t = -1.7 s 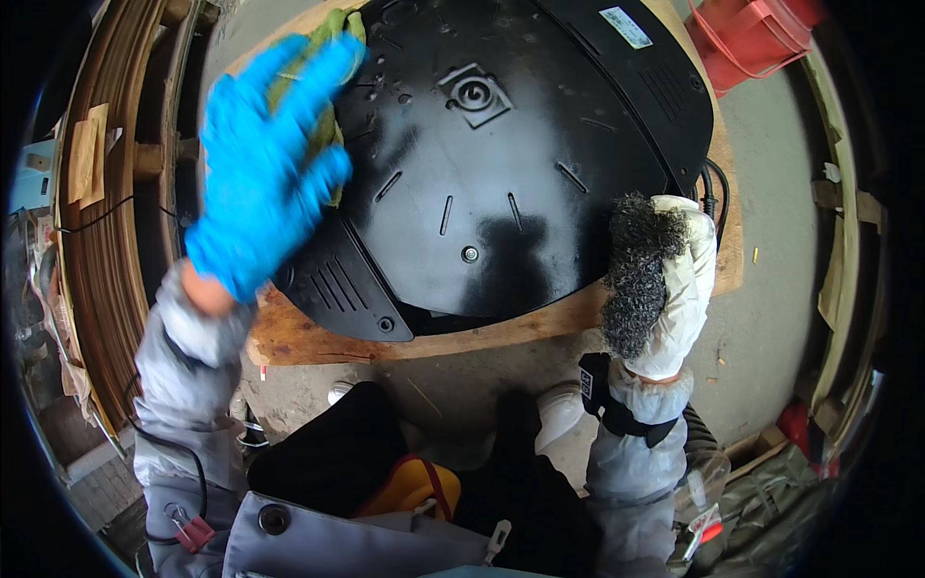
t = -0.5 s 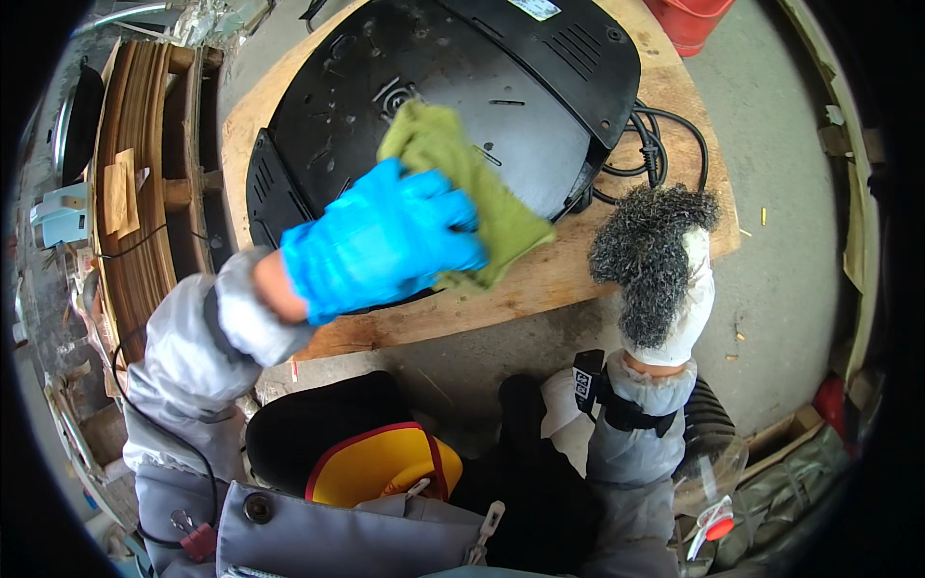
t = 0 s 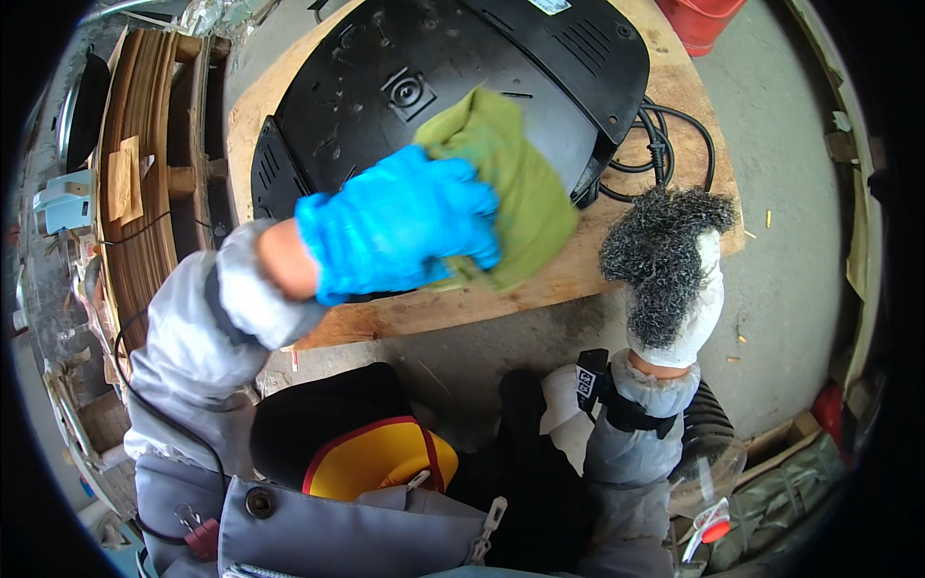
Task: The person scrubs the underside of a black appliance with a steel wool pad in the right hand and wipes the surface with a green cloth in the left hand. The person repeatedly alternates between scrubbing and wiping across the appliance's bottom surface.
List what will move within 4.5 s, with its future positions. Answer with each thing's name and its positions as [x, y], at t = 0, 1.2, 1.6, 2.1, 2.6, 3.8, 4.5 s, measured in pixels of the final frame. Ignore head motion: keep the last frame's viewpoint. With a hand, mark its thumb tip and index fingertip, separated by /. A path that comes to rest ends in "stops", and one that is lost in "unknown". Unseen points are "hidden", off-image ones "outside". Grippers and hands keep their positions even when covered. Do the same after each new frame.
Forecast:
green cloth: [499, 185] [353, 155] [378, 190] [480, 84] [516, 159] [535, 160] [411, 206]
steel wool pad: [661, 260] [428, 276] [649, 261] [683, 278] [668, 265] [662, 275] [602, 271]
left hand: [436, 264]/[478, 255] [334, 151]/[335, 124] [355, 256]/[381, 240] [466, 42]/[472, 16] [452, 231]/[526, 230] [503, 227]/[578, 209] [379, 259]/[422, 228]
right hand: [696, 242]/[671, 205] [472, 265]/[458, 250] [674, 215]/[675, 201] [723, 238]/[719, 224] [709, 225]/[706, 208] [699, 230]/[698, 216] [621, 207]/[633, 181]

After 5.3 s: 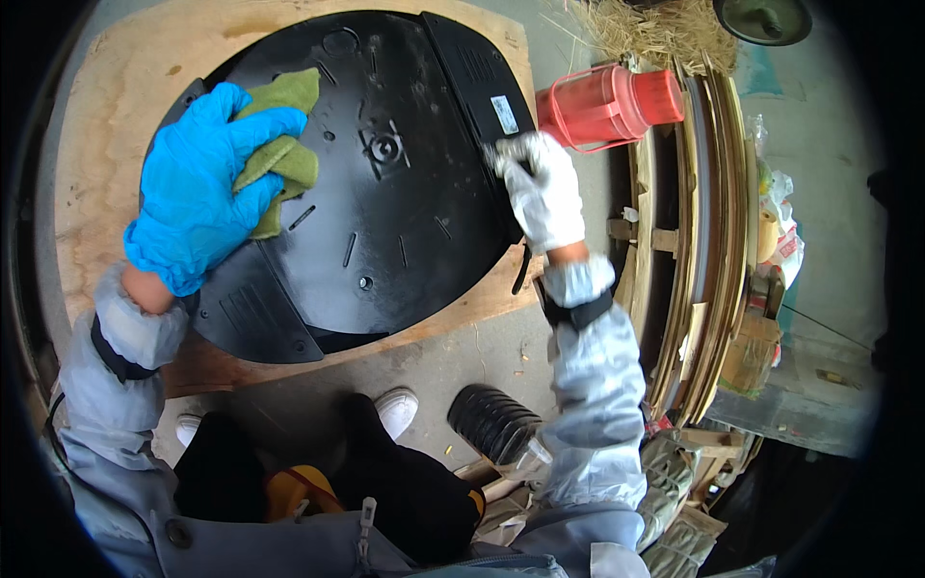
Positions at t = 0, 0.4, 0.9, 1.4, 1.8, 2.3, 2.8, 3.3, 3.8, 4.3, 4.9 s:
green cloth: [277, 147] [278, 150] [277, 151] [281, 151] [284, 148] [282, 150] [285, 149] [278, 146] [528, 198] [444, 41] [360, 43]
steel wool pad: [493, 156] [516, 199] [496, 141] [485, 141] [519, 111] [512, 108] [519, 92] [387, 244] [427, 256] [415, 255] [493, 318]
black oval appliance: [361, 181] [363, 183] [359, 182] [360, 183] [361, 181] [361, 181] [363, 183] [359, 178] [350, 152] stops
left hand: [261, 176]/[284, 120] [262, 178]/[284, 121] [264, 177]/[287, 117] [269, 176]/[289, 121] [269, 185]/[291, 121] [270, 188]/[294, 119] [273, 189]/[297, 123] [269, 172]/[293, 118] [497, 214]/[533, 215] [435, 35]/[455, 22] [379, 45]/[401, 33]
right hand: [497, 155]/[506, 152] [520, 187]/[523, 186] [503, 144]/[503, 148] [499, 146]/[503, 144] [519, 125]/[519, 125] [514, 103]/[515, 104] [516, 90]/[520, 92] [408, 250]/[409, 235] [366, 299]/[363, 280] [370, 304]/[368, 291] [479, 326]/[491, 314]

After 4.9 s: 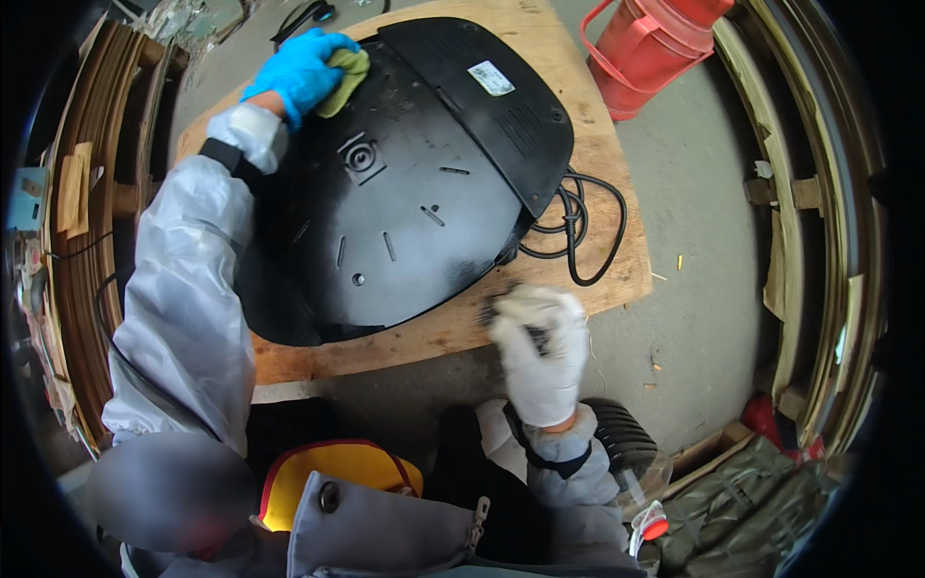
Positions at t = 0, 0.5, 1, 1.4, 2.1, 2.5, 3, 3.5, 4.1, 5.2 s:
green cloth: [343, 79] [428, 294] [253, 176] [237, 167] [229, 164] [228, 165] [226, 162] [219, 173] [211, 167] [218, 163]
steel wool pad: [503, 312] [528, 324] [423, 272] [313, 173] [332, 195] [338, 202] [296, 180] [287, 182] [302, 170] [335, 98]
black oval appliance: [393, 181] [393, 181] [399, 182] [390, 194] [387, 196] [386, 196] [385, 198] [381, 198] stops
left hand: [358, 73]/[374, 54] [369, 350]/[389, 344] [248, 185]/[245, 148] [228, 167]/[217, 136] [227, 168]/[216, 139] [223, 168]/[210, 140] [223, 168]/[209, 140] [205, 169]/[203, 142] [204, 170]/[198, 143] [210, 170]/[205, 142]
right hand: [489, 322]/[493, 307] [534, 298]/[545, 288] [436, 301]/[423, 272] [324, 194]/[320, 183] [343, 203]/[320, 177] [349, 204]/[321, 180] [308, 176]/[302, 171] [296, 180]/[297, 177] [314, 167]/[308, 168] [331, 98]/[331, 93]

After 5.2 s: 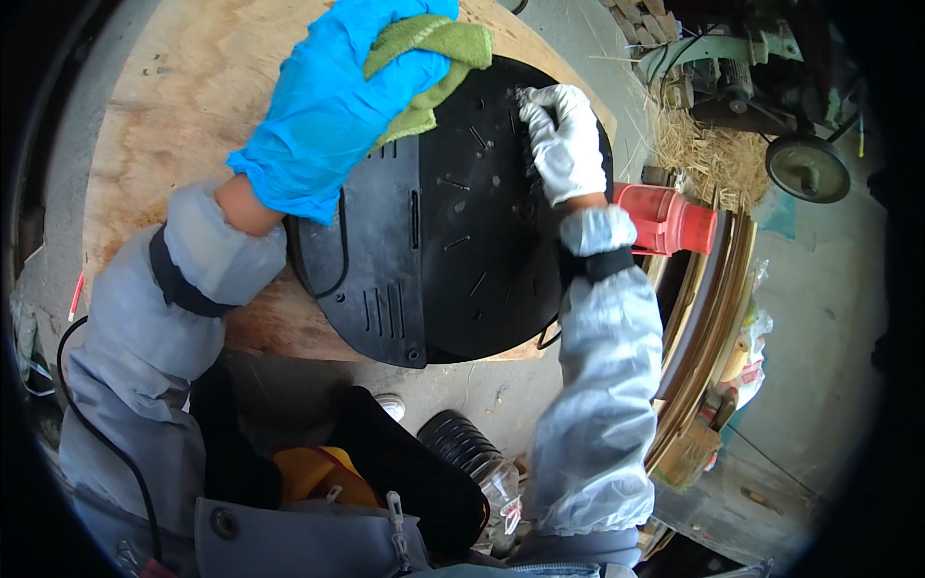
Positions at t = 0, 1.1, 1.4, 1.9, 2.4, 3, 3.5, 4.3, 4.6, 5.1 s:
green cloth: [426, 65] [437, 77] [440, 76] [442, 76] [446, 79] [445, 82] [443, 89] [430, 70] [431, 73] [435, 82]
steel wool pad: [522, 116] [537, 190] [538, 189] [511, 193] [548, 192] [524, 187] [501, 250] [548, 179] [486, 165] [480, 193]
black oval appliance: [455, 202] [462, 220] [459, 223] [457, 226] [458, 227] [460, 225] [456, 219] [462, 216] [463, 211] [459, 205]
left hand: [412, 61]/[431, 14] [424, 84]/[444, 36] [425, 88]/[449, 37] [429, 88]/[451, 36] [439, 93]/[466, 41] [433, 96]/[459, 46] [436, 103]/[462, 52] [411, 81]/[430, 27] [414, 85]/[434, 34] [447, 101]/[457, 41]
right hand: [516, 108]/[525, 110] [525, 178]/[530, 185] [531, 177]/[534, 186] [523, 190]/[527, 197] [537, 188]/[536, 195] [529, 188]/[532, 194] [491, 262]/[510, 227] [531, 188]/[546, 150] [504, 164]/[511, 121] [495, 185]/[495, 139]

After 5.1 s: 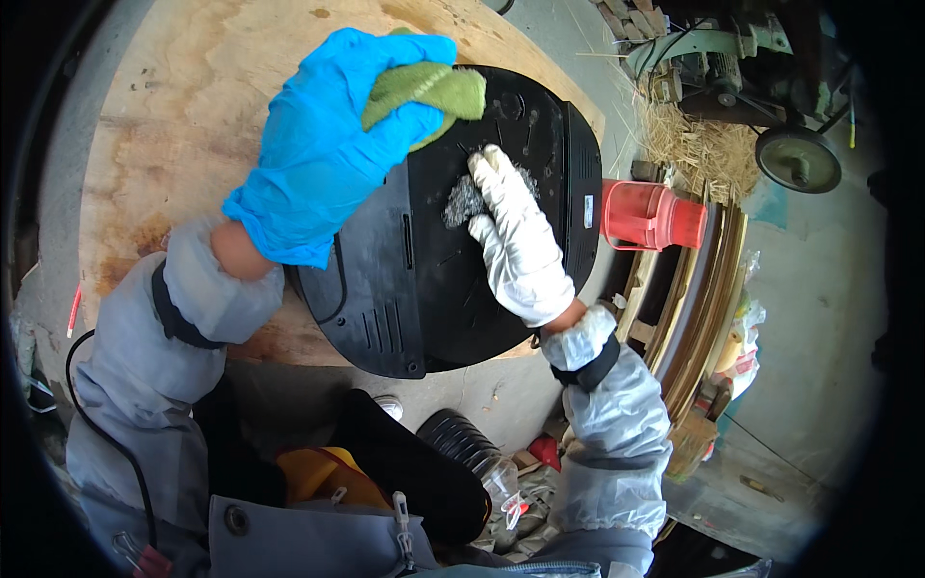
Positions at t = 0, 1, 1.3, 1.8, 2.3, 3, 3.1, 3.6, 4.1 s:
green cloth: [422, 95] [379, 65] [377, 63] [382, 72] [395, 83] [402, 89] [405, 93] stops
steel wool pad: [470, 198] [434, 97] [455, 90] [537, 125] [526, 240] [539, 246] [540, 194] [542, 227] [536, 206]
left hand: [434, 114]/[443, 54] [381, 64]/[384, 15] [383, 66]/[384, 17] [383, 81]/[384, 26] [397, 104]/[396, 40] [402, 106]/[411, 48] [394, 110]/[412, 53] [396, 115]/[414, 62] [395, 114]/[405, 62]
right hand: [484, 190]/[483, 144] [469, 103]/[465, 76] [469, 99]/[463, 80] [540, 128]/[540, 107] [536, 241]/[551, 220] [549, 245]/[550, 229] [554, 198]/[552, 185] [551, 235]/[552, 220] [538, 212]/[537, 197]

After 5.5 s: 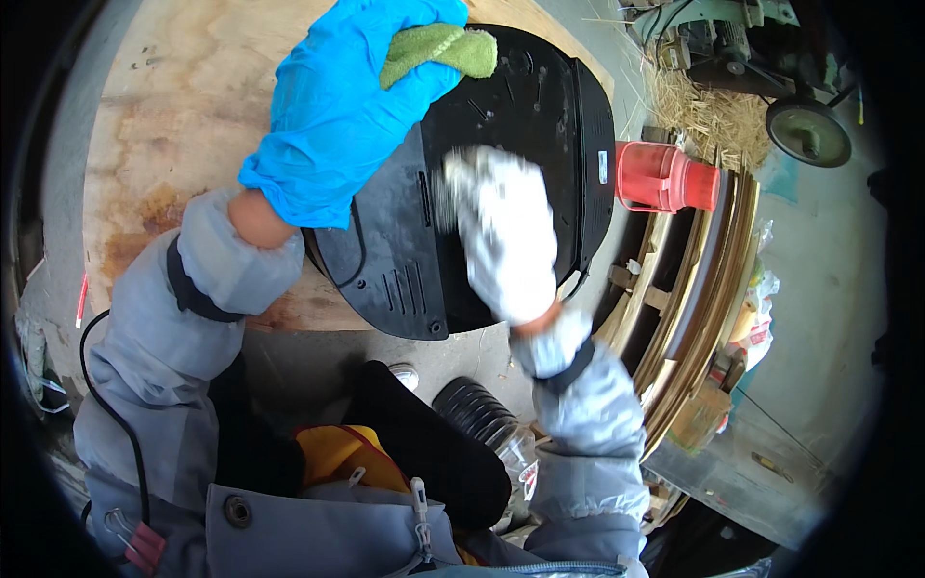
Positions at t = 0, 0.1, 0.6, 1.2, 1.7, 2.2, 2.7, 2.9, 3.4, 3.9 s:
green cloth: [437, 51] [432, 48] [413, 31] [451, 27] [471, 155] [479, 77] [504, 239] [466, 124] [558, 223] [559, 144]
steel wool pad: [445, 195] [465, 77] [450, 200] [532, 300] [487, 325] [489, 324] [487, 321] [491, 320] [484, 357] [478, 344]
left hand: [424, 71]/[437, 18] [427, 68]/[435, 14] [393, 48]/outside [443, 47]/outside [457, 243]/[489, 207] [481, 78]/[506, 53] [454, 305]/[474, 285] [427, 157]/[453, 134] [538, 272]/[562, 262] [553, 201]/[564, 182]
right hand: [469, 186]/[461, 156] [466, 73]/[464, 63] [462, 211]/[448, 176] [536, 302]/[538, 292] [515, 301]/[526, 291] [510, 304]/[519, 290] [510, 315]/[511, 291] [506, 314]/[515, 292] [482, 334]/[496, 325] [481, 322]/[493, 308]

